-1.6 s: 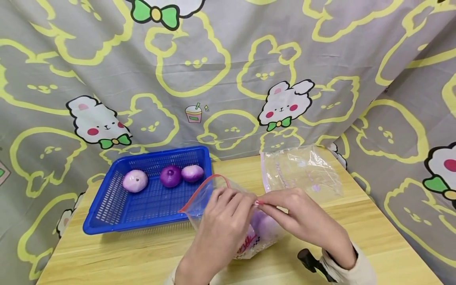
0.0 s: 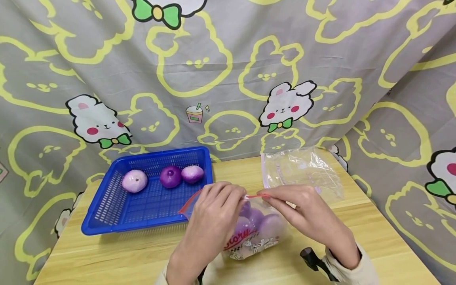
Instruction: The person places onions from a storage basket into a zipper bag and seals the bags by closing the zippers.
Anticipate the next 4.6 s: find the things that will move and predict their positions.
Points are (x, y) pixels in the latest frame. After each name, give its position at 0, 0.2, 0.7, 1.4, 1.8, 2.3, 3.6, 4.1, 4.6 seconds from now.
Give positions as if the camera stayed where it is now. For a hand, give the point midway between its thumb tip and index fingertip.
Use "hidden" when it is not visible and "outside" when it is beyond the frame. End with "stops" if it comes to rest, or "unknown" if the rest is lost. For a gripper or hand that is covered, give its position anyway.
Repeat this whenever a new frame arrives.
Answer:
Toy Story zipper bag of onions: (246, 226) (246, 227) (246, 226) (247, 225) (247, 224) (251, 223) (253, 216) stops
left hand: (246, 199) (245, 198) (242, 197) (241, 196) (239, 195) (240, 195) (231, 191) (237, 193) (232, 193)
right hand: (264, 200) (266, 200) (267, 198) (272, 196) (274, 194) (278, 191) (287, 181) stops

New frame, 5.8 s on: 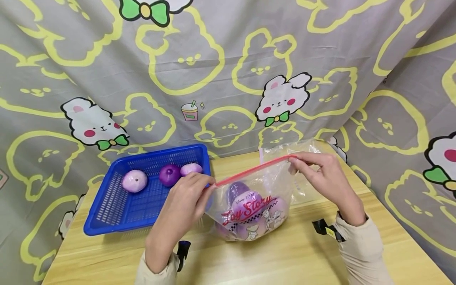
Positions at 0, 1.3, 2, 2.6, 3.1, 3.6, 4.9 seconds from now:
Toy Story zipper bag of onions: (252, 204) (258, 198) (249, 192) (274, 190) (292, 180) (311, 177) (311, 177)
clear bag with lilac zipper: (299, 168) (299, 168) (315, 169) (327, 143) (277, 145) (215, 174) (249, 184)
left hand: (215, 187) (218, 195) (212, 177) (256, 206) (289, 199) (228, 183) (220, 187)
right hand: (292, 162) (290, 149) (304, 182) (331, 153) (304, 152) (251, 183) (271, 172)

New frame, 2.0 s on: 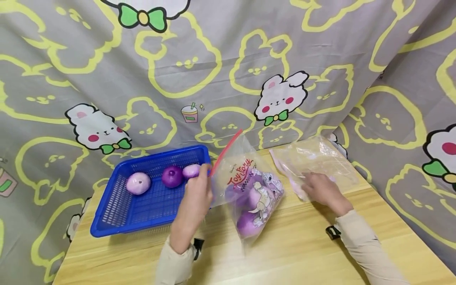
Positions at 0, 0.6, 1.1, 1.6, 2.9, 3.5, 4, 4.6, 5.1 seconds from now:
Toy Story zipper bag of onions: (248, 190) (274, 188) (292, 178) (307, 173) stops
clear bag with lilac zipper: (312, 166) (319, 140) (264, 142) (206, 171) (239, 180) (240, 193) (239, 184) (223, 191) (228, 191)
left hand: (212, 177) (257, 204) (289, 197) (226, 182) (219, 186) (225, 192) (222, 192) (234, 201) (240, 222)
right hand: (304, 179) (329, 150) (300, 150) (249, 181) (269, 170) (276, 181) (267, 178) (252, 166) (250, 167)

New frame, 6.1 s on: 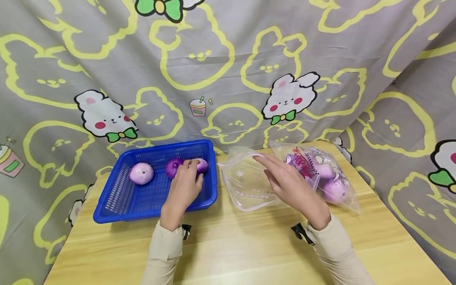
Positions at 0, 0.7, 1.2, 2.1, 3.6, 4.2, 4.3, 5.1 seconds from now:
light purple onion: (199, 165) (200, 168) (200, 175) (200, 172) (202, 164) (229, 173) (234, 176) (246, 186)
left hand: (199, 169) (198, 171) (200, 176) (200, 173) (204, 166) (230, 179) (235, 182) (247, 194)

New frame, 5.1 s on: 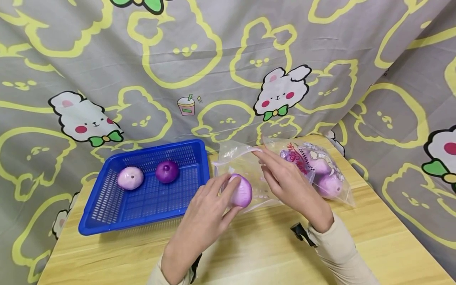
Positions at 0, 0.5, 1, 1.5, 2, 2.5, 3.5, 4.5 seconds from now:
clear bag with lilac zipper: (247, 173) (245, 172) (247, 177) (245, 179) (243, 189) (240, 189) stops
light purple onion: (239, 191) (241, 191) (237, 167) stops
left hand: (241, 196) (237, 196) (236, 196) (237, 199) (218, 188) (189, 183) (170, 178) (171, 171)
right hand: (258, 161) (258, 161) (260, 160) (257, 162) (247, 170) (242, 169) stops

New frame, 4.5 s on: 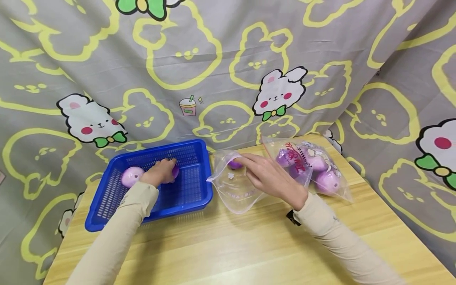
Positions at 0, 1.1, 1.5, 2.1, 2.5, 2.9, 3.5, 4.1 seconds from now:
dark purple onion: (172, 169) (170, 170) (175, 171) (187, 176) (197, 179) (211, 184) (240, 193) (244, 198)
left hand: (173, 170) (171, 170) (175, 171) (186, 179) (196, 182) (212, 188) (243, 198) (247, 201)

